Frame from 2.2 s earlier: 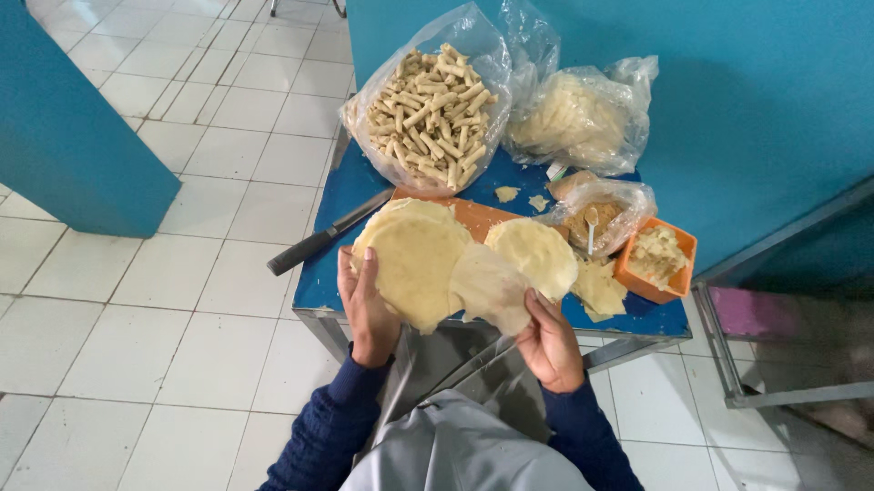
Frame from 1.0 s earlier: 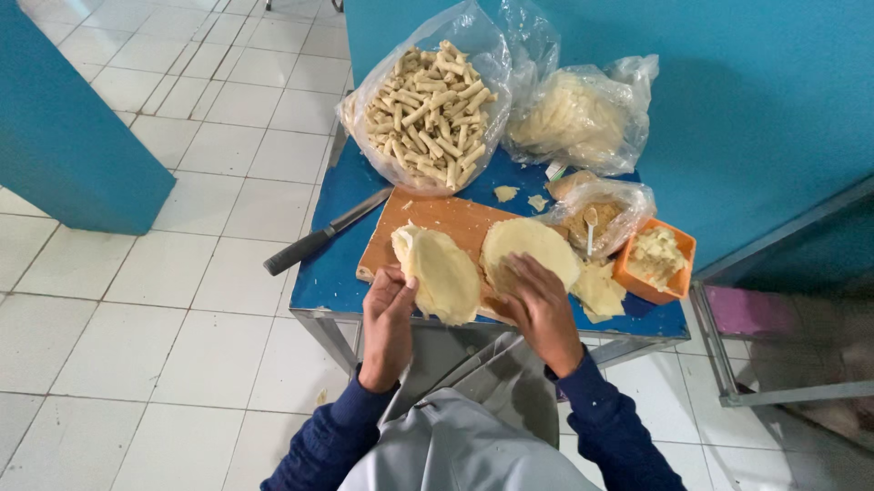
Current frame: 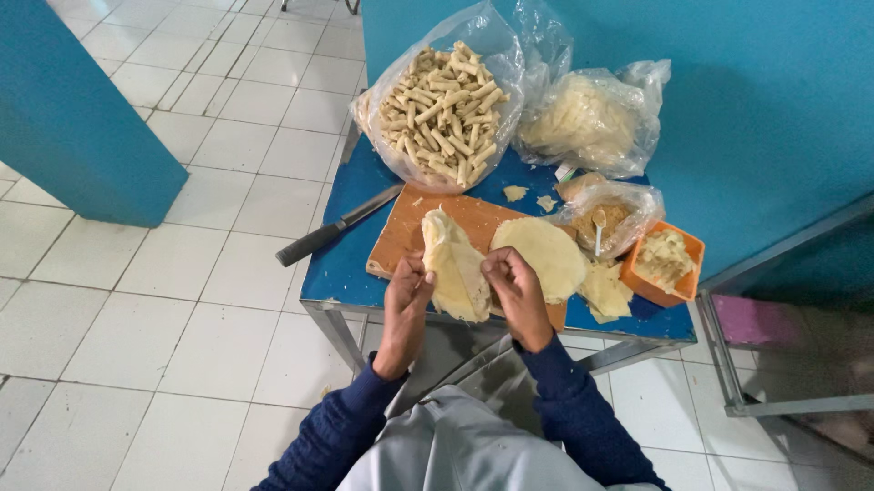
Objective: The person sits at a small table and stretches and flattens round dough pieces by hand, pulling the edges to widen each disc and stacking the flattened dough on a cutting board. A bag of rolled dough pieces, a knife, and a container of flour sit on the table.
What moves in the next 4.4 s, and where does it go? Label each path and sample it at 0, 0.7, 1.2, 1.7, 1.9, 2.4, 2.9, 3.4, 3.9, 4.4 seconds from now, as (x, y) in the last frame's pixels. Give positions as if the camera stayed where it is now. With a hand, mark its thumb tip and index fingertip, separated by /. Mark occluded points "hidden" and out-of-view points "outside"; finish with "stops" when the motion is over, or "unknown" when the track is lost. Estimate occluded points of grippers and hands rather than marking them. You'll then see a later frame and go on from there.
stack of round dough wrappers: (452, 266) (452, 252) (438, 255) (432, 251) (431, 251) (430, 261) (430, 265) (437, 264) (439, 248) (441, 253)
thin round dough wrapper: hidden hidden (463, 268) (477, 272) (482, 279) (593, 323) (537, 254) stops
left hand: (433, 271)/(435, 262) (436, 273)/(430, 253) (418, 259)/(410, 249) (405, 258)/(398, 247) (400, 254)/(398, 245) (396, 259)/(391, 245) (380, 261)/(393, 250) (403, 265)/(405, 255) (434, 273)/(427, 259) (439, 275)/(424, 257)
right hand: (482, 263)/(483, 266) (442, 273)/(462, 259) (487, 265)/(478, 276) (504, 264)/(500, 256) (519, 281)/(509, 266) (641, 331)/(628, 314) (547, 297)/(525, 266) (527, 270)/(532, 229) (444, 285)/(454, 272) (463, 273)/(456, 276)

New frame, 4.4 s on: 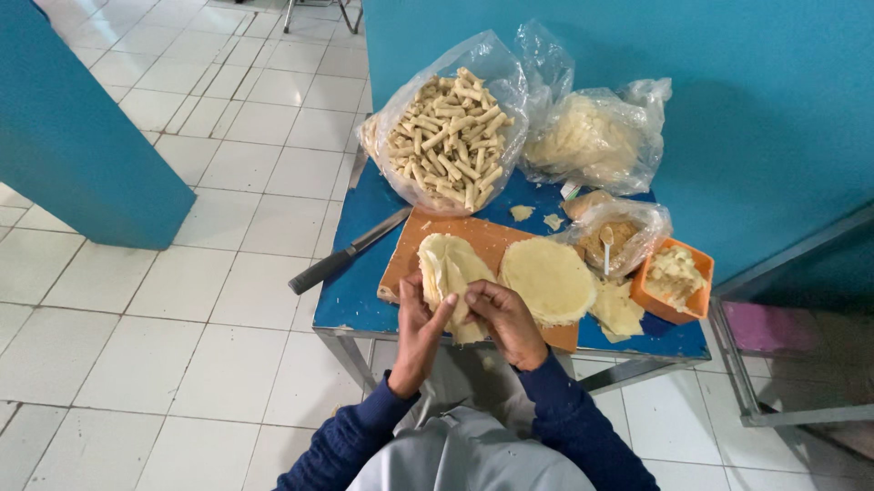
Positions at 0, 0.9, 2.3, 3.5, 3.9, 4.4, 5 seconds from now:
stack of round dough wrappers: (451, 276) (439, 263) (434, 282) (461, 278) (469, 281) (473, 292) (458, 289)
thin round dough wrapper: hidden (499, 294) (549, 276) (552, 286) stops
left hand: (450, 298)/(434, 280) (408, 271)/(407, 259) (387, 281)/(401, 266) (450, 295)/(451, 286) (461, 317)/(450, 301) (463, 321)/(462, 311) (429, 302)/(429, 290)
right hand: (473, 294)/(466, 296) (526, 278)/(519, 263) (554, 321)/(534, 289) (485, 296)/(478, 291) (480, 308)/(480, 308) (484, 300)/(477, 294) (511, 306)/(506, 302)

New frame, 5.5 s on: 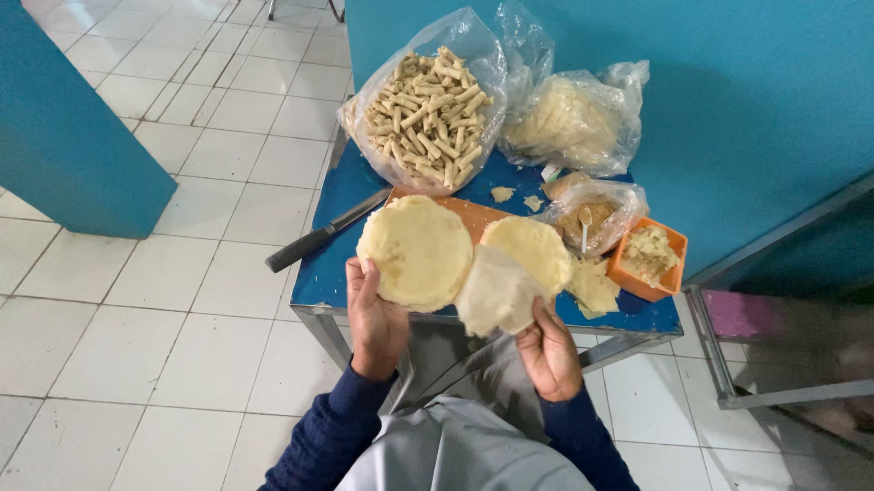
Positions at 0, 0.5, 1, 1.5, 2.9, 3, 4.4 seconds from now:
stack of round dough wrappers: (415, 252) (419, 269) (423, 269) (437, 261) (452, 270) (454, 270) (422, 265)
thin round dough wrapper: (497, 292) (548, 233) (525, 255) stops
left hand: (367, 261)/(374, 256) (384, 266)/(387, 265) (391, 272)/(394, 267) (430, 281)/(426, 265) (427, 289)/(429, 285) (430, 292)/(433, 291) (378, 266)/(390, 250)
right hand: (541, 301)/(529, 290) (545, 271)/(529, 253) (517, 300)/(507, 264) (449, 298)/(459, 280) (491, 273)/(475, 268) (481, 265)/(469, 259) (572, 255)/(570, 235)

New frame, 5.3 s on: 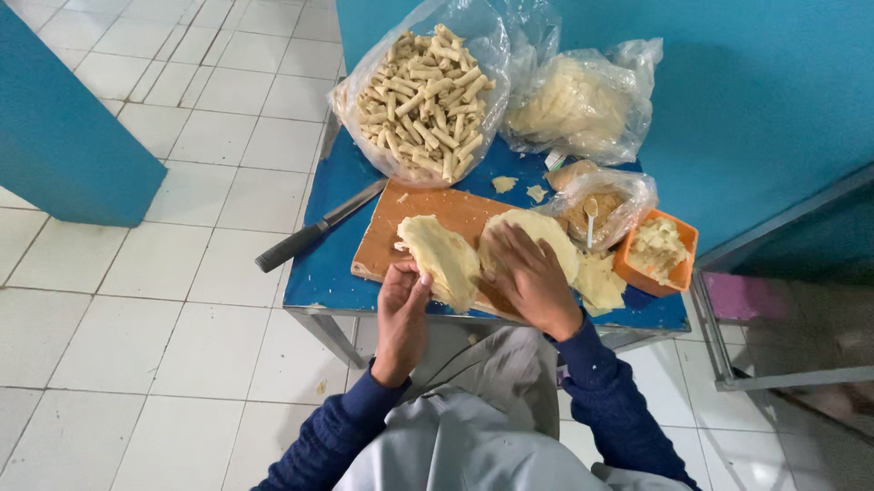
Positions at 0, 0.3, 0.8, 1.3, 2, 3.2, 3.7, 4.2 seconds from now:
stack of round dough wrappers: (438, 261) (440, 257) (441, 256) (440, 253) (446, 251) (433, 247) (421, 244) (400, 245)
thin round dough wrapper: hidden hidden hidden hidden hidden (454, 270) (457, 272) (580, 309)
left hand: (427, 273)/(424, 267) (440, 278)/(434, 273) (439, 277)/(434, 270) (457, 278)/(430, 261) (435, 270)/(430, 251) (398, 269)/(401, 255) (377, 257)/(383, 250) (355, 246)/(365, 237)
right hand: (492, 272)/(489, 230) (463, 273)/(465, 271) (462, 278)/(461, 269) (458, 279)/(453, 281) (441, 270)/(463, 239) (487, 256)/(486, 242) (492, 261)/(478, 244) (611, 312)/(601, 298)

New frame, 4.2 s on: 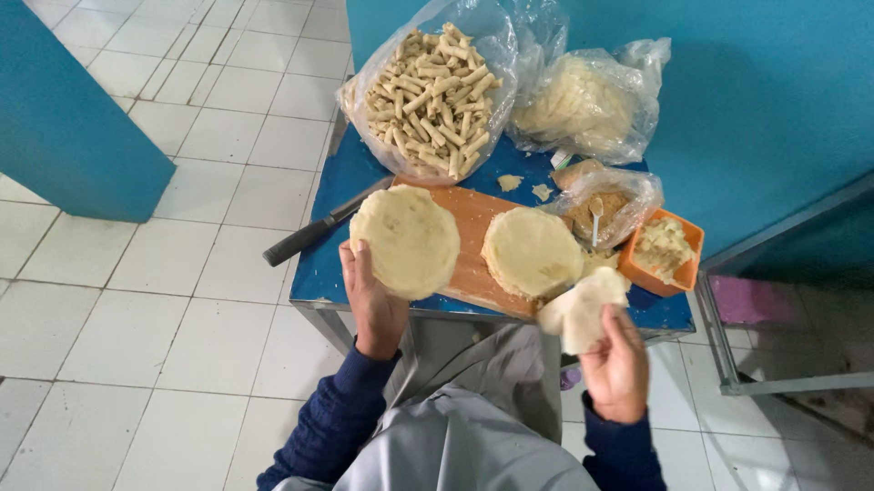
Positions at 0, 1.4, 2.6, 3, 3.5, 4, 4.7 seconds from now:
stack of round dough wrappers: (406, 241) (451, 254) (438, 254) (443, 268) (432, 265) (440, 268) (457, 260)
thin round dough wrapper: (584, 308) (538, 249) (538, 249) (538, 249) (538, 249) hidden hidden
thin round dough wrapper: hidden hidden (478, 269) (525, 298) (598, 218) (533, 249) (536, 252)
left hand: (360, 241)/(370, 233) (436, 266)/(436, 262) (399, 251)/(401, 242) (395, 259)/(407, 253) (388, 259)/(393, 254) (403, 265)/(406, 258) (444, 273)/(442, 273)
right hand: (616, 311)/(606, 297) (475, 266)/(475, 259) (511, 271)/(501, 251) (567, 320)/(558, 312) (582, 259)/(577, 233) (516, 290)/(514, 254) (464, 291)/(469, 282)

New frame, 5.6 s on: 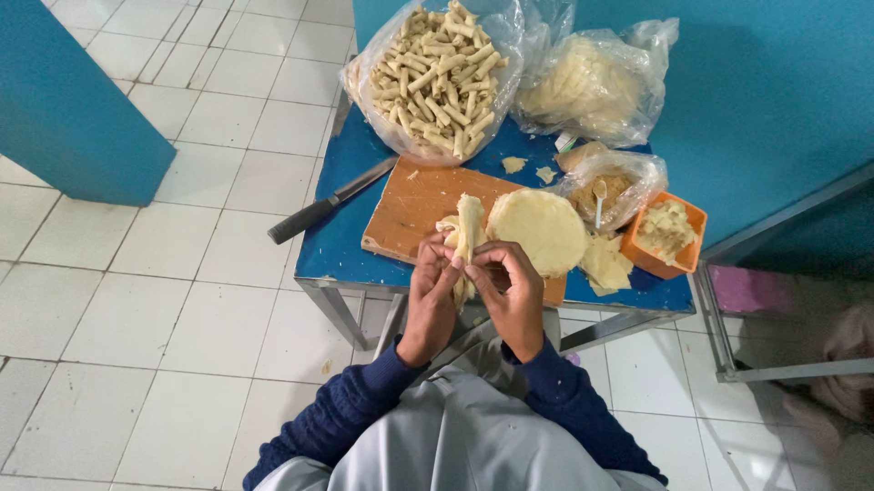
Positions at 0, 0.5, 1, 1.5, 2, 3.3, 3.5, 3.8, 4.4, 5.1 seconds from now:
stack of round dough wrappers: (464, 240) (467, 251) (463, 249) (465, 251) (440, 227) (425, 222) stops
thin round dough wrapper: hidden hidden hidden hidden (485, 247) (600, 274) (595, 288) (583, 308) (581, 329) (557, 345)
left hand: (458, 258)/(456, 253) (444, 259)/(453, 255) (455, 257)/(451, 249) (451, 265)/(449, 249) (409, 223)/(412, 217) (554, 302)/(559, 294) (544, 327)/(551, 318) (554, 347)/(548, 337) (565, 375)/(559, 345) (550, 340)/(544, 348)
right hand: (469, 265)/(477, 260) (490, 264)/(487, 269) (492, 261)/(487, 259) (499, 253)/(498, 227) (521, 249)/(504, 238) (656, 282)/(632, 258) (642, 300)/(631, 270) (605, 332)/(617, 293) (580, 349)/(612, 306) (565, 350)/(589, 311)

